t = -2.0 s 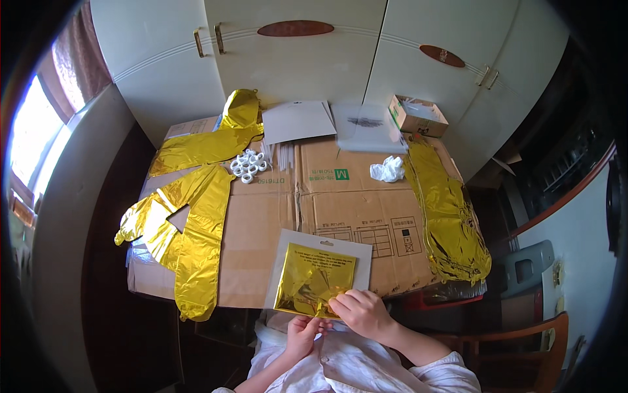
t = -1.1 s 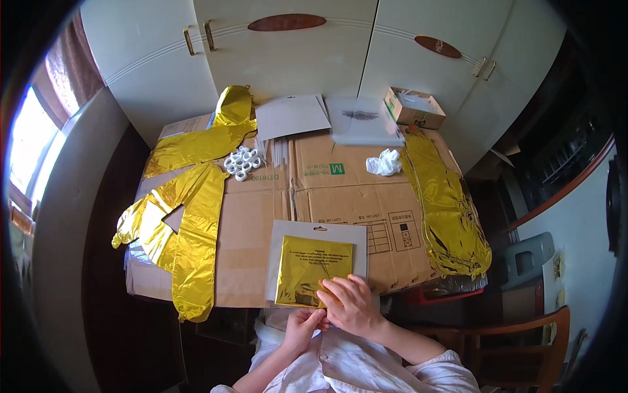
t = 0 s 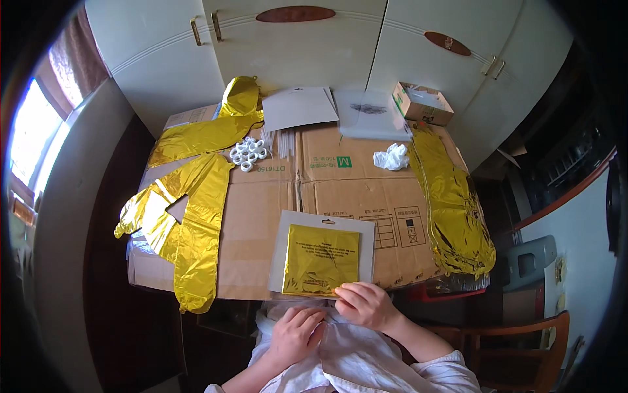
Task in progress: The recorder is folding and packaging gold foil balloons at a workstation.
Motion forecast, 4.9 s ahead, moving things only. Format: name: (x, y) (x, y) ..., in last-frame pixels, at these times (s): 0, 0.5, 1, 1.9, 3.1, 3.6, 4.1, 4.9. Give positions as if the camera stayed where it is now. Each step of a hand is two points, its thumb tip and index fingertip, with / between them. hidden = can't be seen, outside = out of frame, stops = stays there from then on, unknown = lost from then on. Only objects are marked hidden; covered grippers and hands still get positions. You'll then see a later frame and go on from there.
clear packet with folded gold balloon and backing card: (323, 257) (324, 250) (327, 246) (328, 241) (335, 215) (338, 210) (331, 216) (343, 225)
small white ribbon roll: (246, 166) (246, 166) (246, 166) (246, 166) (239, 161) (329, 237) (327, 239) hidden
left hand: (322, 325)/(322, 316) (311, 319)/(313, 299) (316, 312)/(304, 284) (297, 288)/(295, 277) (241, 173)/(239, 171) (313, 248)/(319, 242) (346, 279)/(331, 250) (284, 186)/(278, 186)
right hand: (342, 304)/(344, 303) (344, 300)/(340, 283) (344, 300)/(348, 278) (347, 281)/(343, 269) (366, 230)/(365, 231) (365, 225)/(366, 225) (355, 238)/(355, 236) (369, 249)/(369, 250)

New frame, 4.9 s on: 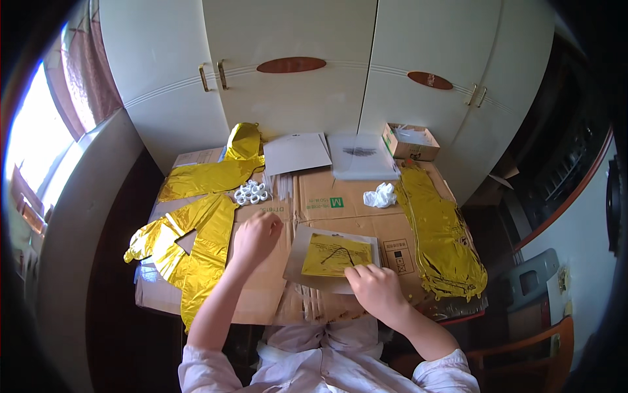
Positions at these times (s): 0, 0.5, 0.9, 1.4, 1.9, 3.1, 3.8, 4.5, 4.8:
clear plastic straw: hidden hidden (279, 284) (289, 313) (286, 316) hidden hidden (294, 286) (290, 283)
small bunch of clear plastic straws: hidden hidden (307, 192) (307, 192) (307, 192) (317, 201) (289, 177) hidden hidden
left hand: (280, 226)/(275, 226) (278, 208)/(271, 209) (269, 300)/(265, 298) (277, 337)/(276, 333) (273, 343)/(272, 340) (300, 216)/(293, 212) (293, 188)/(290, 185) (297, 318)/(302, 301) (295, 308)/(295, 291)
right hand: (357, 278)/(357, 279) (354, 292)/(355, 291) (322, 297)/(324, 267) (316, 305)/(306, 281) (318, 299)/(308, 280) (314, 306)/(301, 288) (316, 310)/(303, 288) (321, 298)/(309, 279) (319, 298)/(309, 280)

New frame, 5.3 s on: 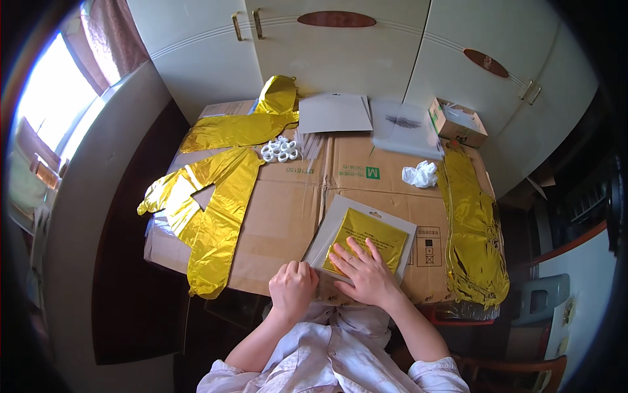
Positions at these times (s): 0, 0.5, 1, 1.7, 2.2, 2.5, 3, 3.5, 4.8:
clear plastic straw: (276, 291) (247, 319) (248, 315) (305, 280) (319, 253) (323, 252) (328, 240) (330, 238) (338, 234)
left hand: (308, 269)/(303, 276) (234, 343)/(233, 341) (234, 338)/(234, 336) (294, 297)/(288, 298) (317, 271)/(311, 275) (312, 283)/(312, 273) (318, 276)/(321, 260) (320, 267)/(326, 245) (331, 275)/(335, 246)
right hand: (337, 280)/(331, 254) (340, 282)/(336, 254) (341, 281)/(337, 254) (338, 278)/(333, 253) (336, 282)/(333, 253) (339, 285)/(330, 262) (344, 290)/(333, 265) (346, 289)/(336, 268) (327, 296)/(329, 293)

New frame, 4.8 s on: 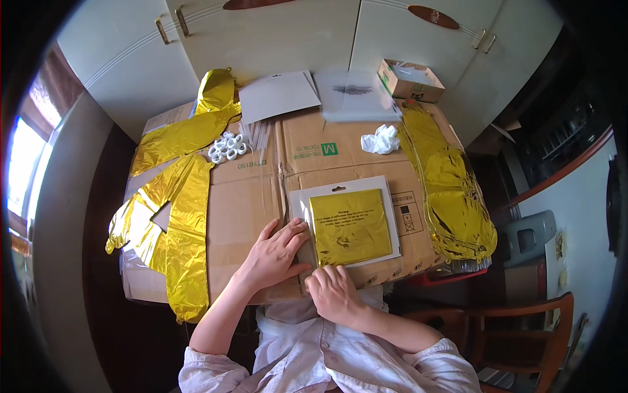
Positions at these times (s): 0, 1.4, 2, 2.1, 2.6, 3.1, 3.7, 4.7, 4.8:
clear packet with folded gold balloon and backing card: (345, 226) (345, 226) (344, 227) (343, 227) (342, 226) (345, 240) stops
clear plastic straw: (306, 222) (306, 222) hidden hidden hidden (310, 243) stops
left hand: (310, 266)/(306, 235) (307, 269)/(310, 229) (339, 237)/(329, 197) (345, 242)/(326, 199) (339, 252)/(326, 207) (303, 304)/(304, 289) (305, 294)/(303, 293) (336, 305)/(337, 287) (349, 310)/(349, 277)
right hand: (312, 288)/(313, 285) (367, 209)/(362, 193) (369, 212)/(365, 190) (369, 212)/(365, 192) (368, 242)/(366, 223) (389, 285)/(393, 269) (386, 284)/(398, 280) (384, 285)/(374, 274) (379, 289)/(365, 277)

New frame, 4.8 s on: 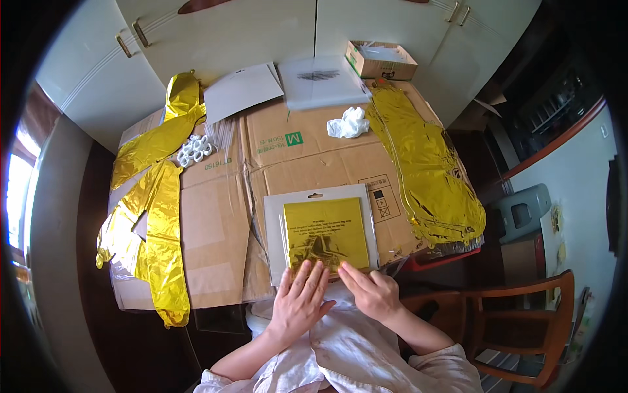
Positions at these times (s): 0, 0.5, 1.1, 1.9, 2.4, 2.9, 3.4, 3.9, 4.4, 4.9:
clear packet with folded gold balloon and backing card: (321, 234) (322, 235) (318, 290) (450, 277) hidden hidden hidden hidden hidden hidden
clear plastic straw: (284, 239) (284, 237) (283, 299) hidden hidden hidden hidden hidden hidden hidden
left hand: (330, 303)/(326, 270) (305, 301)/(291, 265) (274, 317)/(282, 309) (334, 326)/(340, 312) (313, 320)/(315, 308) (294, 312)/(302, 308) (204, 317)/(204, 318) (180, 310)/(179, 306) (180, 299)/(172, 299) (178, 295)/(176, 294)
right hand: (359, 280)/(342, 269) (385, 271)/(376, 253) (376, 308)/(377, 310) (472, 289)/(469, 288) (431, 251)/(433, 252) (303, 289)/(309, 306) (200, 312)/(170, 297) (187, 296)/(188, 291) (179, 295)/(179, 289) (172, 292)/(169, 291)

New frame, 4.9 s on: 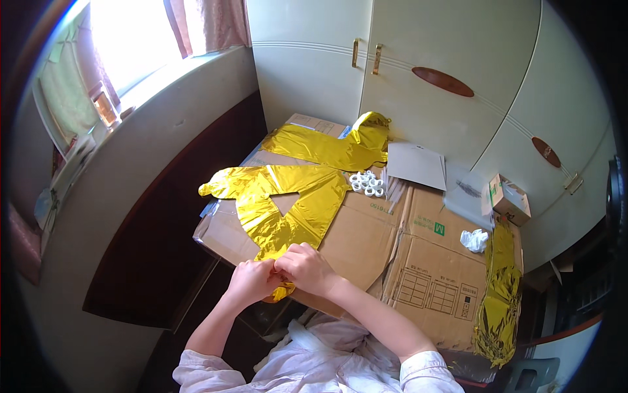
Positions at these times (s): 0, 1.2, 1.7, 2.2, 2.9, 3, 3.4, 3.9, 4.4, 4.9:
gold foil letter A balloon: (292, 214) (235, 177) (169, 213) (109, 240) (363, 259) (382, 262) (413, 269) (425, 275) (434, 276) (434, 276)
left hand: (276, 275)/(272, 273) (179, 213)/(181, 217) (121, 247)/(124, 247) (94, 208)/(92, 210) (407, 345)/(419, 335) (413, 350)/(426, 336) (383, 280)/(398, 251) (374, 292)/(383, 261) (366, 283)/(377, 256) (420, 301)/(436, 280)
right hand: (281, 271)/(279, 268) (288, 283)/(290, 240) (289, 283)/(290, 240) (285, 282)/(290, 240) (407, 268)/(403, 254) (415, 272)/(415, 259) (445, 281)/(445, 270) (467, 246)/(469, 241) (477, 306)/(492, 283) (488, 310)/(482, 316)

